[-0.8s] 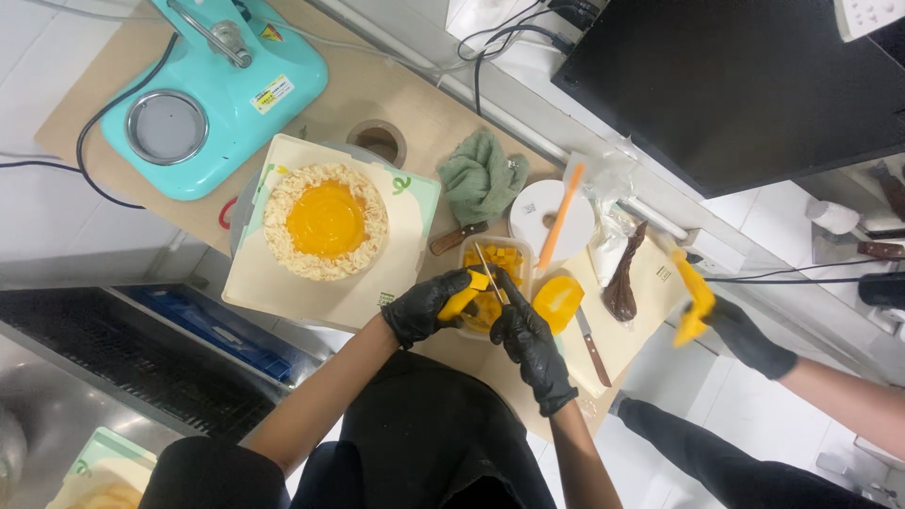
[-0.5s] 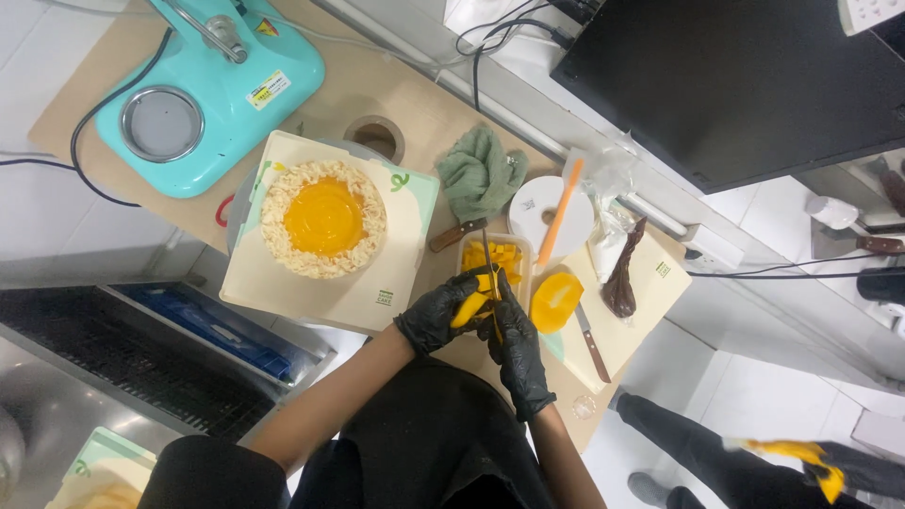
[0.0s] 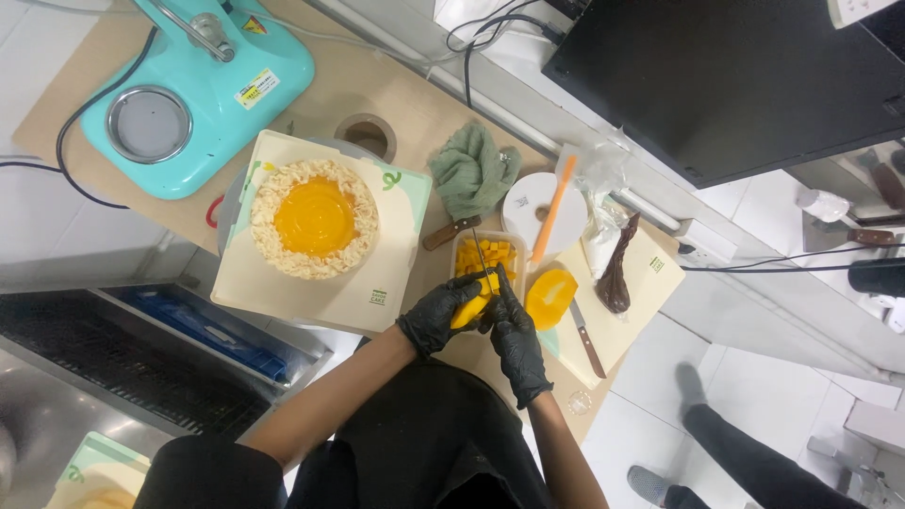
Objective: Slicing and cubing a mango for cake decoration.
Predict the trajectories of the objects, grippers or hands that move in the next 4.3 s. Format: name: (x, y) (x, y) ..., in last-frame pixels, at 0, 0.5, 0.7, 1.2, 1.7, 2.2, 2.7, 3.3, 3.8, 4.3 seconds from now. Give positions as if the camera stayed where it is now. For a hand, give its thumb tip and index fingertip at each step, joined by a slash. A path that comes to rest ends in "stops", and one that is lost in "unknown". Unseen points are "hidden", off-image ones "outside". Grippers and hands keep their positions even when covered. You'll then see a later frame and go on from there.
thin-bladed paring knife: (482, 263) (492, 260) (499, 260) (484, 282) (479, 273) (503, 282) (495, 281) (484, 269) (498, 262) (478, 274)
peeled mango slice: (475, 303) (467, 295) (465, 291) (487, 288) (495, 292) (489, 305) (483, 303) (477, 290) (472, 272) (489, 285)
left hand: (475, 288)/(491, 278) (476, 280)/(479, 270) (474, 279)/(478, 267) (478, 287)/(493, 275) (486, 295)/(500, 282) (489, 293)/(505, 291) (488, 316)/(496, 293) (480, 279)/(485, 280) (473, 272)/(482, 266) (478, 283)/(495, 274)
right hand: (497, 303)/(499, 275) (504, 285)/(496, 268) (513, 285)/(501, 267) (504, 313)/(502, 279) (504, 311)/(512, 274) (522, 314)/(504, 283) (521, 327)/(515, 282) (494, 301)/(501, 271) (516, 290)/(508, 270) (499, 311)/(501, 276)

